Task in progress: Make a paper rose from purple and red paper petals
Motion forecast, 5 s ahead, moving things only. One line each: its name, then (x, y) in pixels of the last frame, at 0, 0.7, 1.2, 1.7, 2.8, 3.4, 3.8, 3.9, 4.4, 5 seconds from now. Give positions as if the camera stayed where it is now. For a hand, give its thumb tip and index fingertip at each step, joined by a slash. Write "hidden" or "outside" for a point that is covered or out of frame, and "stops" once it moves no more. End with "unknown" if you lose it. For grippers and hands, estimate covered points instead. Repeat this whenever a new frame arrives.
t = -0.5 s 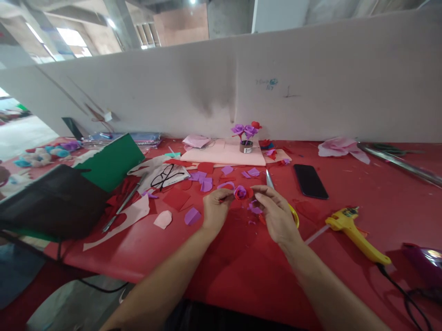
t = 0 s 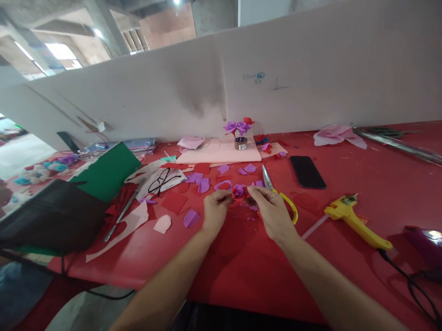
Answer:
left hand: (232, 199)/(237, 196) (229, 195)/(233, 192) (237, 197)/(238, 201) (238, 198)/(239, 205) (238, 199)/(238, 202) (237, 200)/(238, 201) (247, 206)/(246, 205) (248, 209)/(249, 208) (245, 203)/(246, 206) (246, 204)/(244, 208)
right hand: (247, 188)/(244, 192) (251, 187)/(249, 188) (245, 195)/(245, 192) (245, 194)/(246, 196) (251, 188)/(247, 186) (244, 195)/(247, 203) (252, 188)/(247, 192) stops

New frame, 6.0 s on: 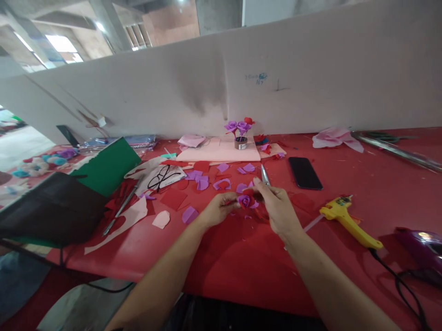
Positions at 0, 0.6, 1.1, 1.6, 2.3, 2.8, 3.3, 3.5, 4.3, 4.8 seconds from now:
purple and red paper rose: (246, 200) (239, 192) (236, 188) (232, 187) (219, 170) (184, 159) (206, 170) (212, 173) (204, 173) (214, 174)
purple paper petal: (202, 183) (202, 183) (202, 183) (202, 183) (202, 183) (202, 183) (202, 183) (206, 183) (222, 184) (237, 191)
left hand: (246, 205)/(245, 209) (242, 198)/(246, 199) (240, 195)/(243, 197) (236, 191)/(238, 194) (222, 181)/(223, 185) (191, 170)/(191, 170) unknown

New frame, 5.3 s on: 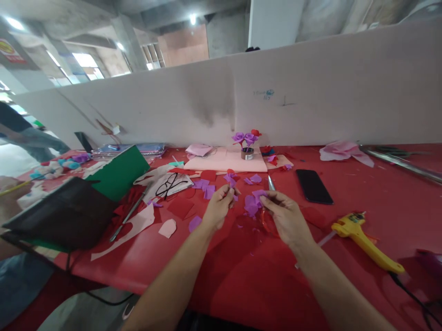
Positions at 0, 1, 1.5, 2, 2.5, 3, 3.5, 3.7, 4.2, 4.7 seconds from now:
purple and red paper rose: (230, 178) (252, 194) (256, 197) (255, 197) (255, 197) (252, 198) stops
purple paper petal: (260, 196) (257, 204) (260, 208) (257, 211) (254, 208) (253, 209) stops
left hand: (237, 187)/(237, 193) (258, 204)/(258, 213) (261, 208)/(263, 212) (257, 206)/(262, 206) (251, 204)/(258, 207) (248, 202)/(252, 210) (252, 208)/(259, 205) (252, 207)/(258, 205) (247, 207)/(253, 213) (245, 207)/(250, 217)
right hand: (259, 197)/(262, 194) (260, 201)/(265, 205) (262, 201)/(265, 202) (255, 205)/(261, 200) (255, 207)/(258, 198) (252, 212)/(265, 194) (254, 209)/(256, 203) stops

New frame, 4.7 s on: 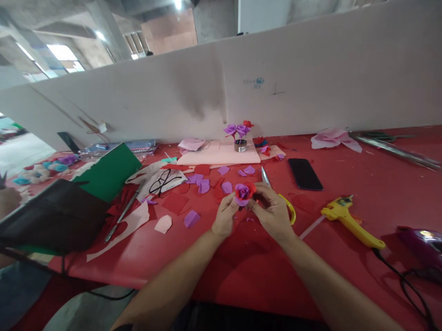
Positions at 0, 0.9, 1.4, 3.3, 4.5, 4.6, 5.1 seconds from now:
purple and red paper rose: (244, 191) (243, 190) (217, 181) hidden (212, 180) (211, 182) (206, 185)
purple paper petal: (241, 201) (245, 200) (240, 190) (249, 191) hidden hidden hidden
left hand: (237, 199)/(243, 208) (239, 197)/(245, 207) (240, 191)/(238, 190) (187, 182)/(187, 182) (244, 192)/(240, 198) (246, 197)/(241, 195) (241, 194)/(236, 195)
right hand: (245, 200)/(245, 195) (247, 197)/(253, 193) (241, 196)/(244, 196) (247, 196)/(248, 185) (246, 201)/(244, 199) (246, 200)/(244, 200) (245, 193)/(244, 188)

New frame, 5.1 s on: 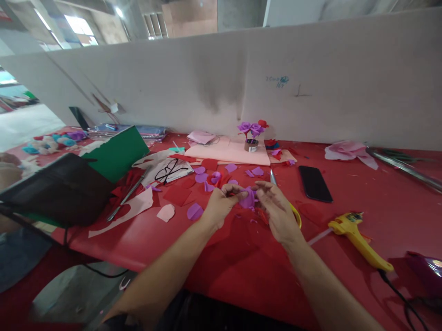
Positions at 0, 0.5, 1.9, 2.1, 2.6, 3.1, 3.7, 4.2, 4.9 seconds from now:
purple and red paper rose: (215, 179) (234, 176) (256, 196) (258, 198) (258, 201) (256, 203) (258, 203) (221, 166) (218, 178)
large purple paper petal: (248, 198) (254, 197) (258, 210) (258, 214) (255, 217) (252, 218) (254, 217) (243, 203) (231, 213)
left hand: (252, 194)/(246, 194) (242, 186)/(243, 191) (259, 209)/(261, 216) (257, 218)/(264, 212) (254, 213)/(261, 214) (254, 211)/(258, 215) (255, 212)/(255, 217) (233, 180)/(232, 185) (234, 185)/(230, 186)
right hand: (256, 193)/(254, 189) (255, 200)/(260, 196) (260, 202)/(263, 201) (259, 205)/(258, 199) (259, 209)/(260, 201) (257, 210)/(258, 205) (256, 209)/(257, 206) (244, 209)/(246, 208) (259, 188)/(258, 189)

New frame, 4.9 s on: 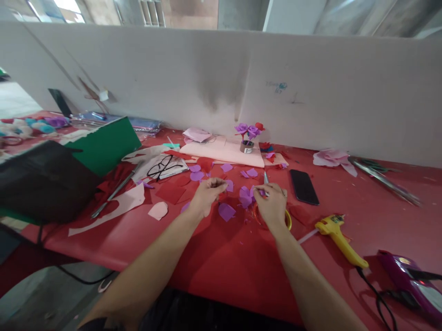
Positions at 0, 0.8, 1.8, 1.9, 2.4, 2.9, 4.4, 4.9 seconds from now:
purple and red paper rose: (215, 177) (213, 174) (209, 172) (209, 172) (199, 165) (200, 164) stops
small purple paper petal: (261, 192) (238, 192) (229, 187) (229, 187) (222, 182) stops
scissors with yellow and red handles: (267, 182) (267, 182) (276, 200) (281, 192) (259, 191) (250, 201) (251, 206) (253, 205)
left hand: (231, 185)/(226, 186) (242, 190)/(236, 193) (240, 188)/(232, 193) (238, 188)/(230, 190) (230, 181)/(221, 185) (228, 187)/(226, 186) (229, 192)/(229, 187) (227, 185)/(226, 183)
right hand: (254, 189)/(252, 190) (245, 195)/(247, 198) (273, 210)/(274, 200) (276, 210)/(283, 193) (252, 206)/(261, 190) (248, 215)/(249, 197) (250, 222)/(246, 203) (253, 221)/(249, 202)

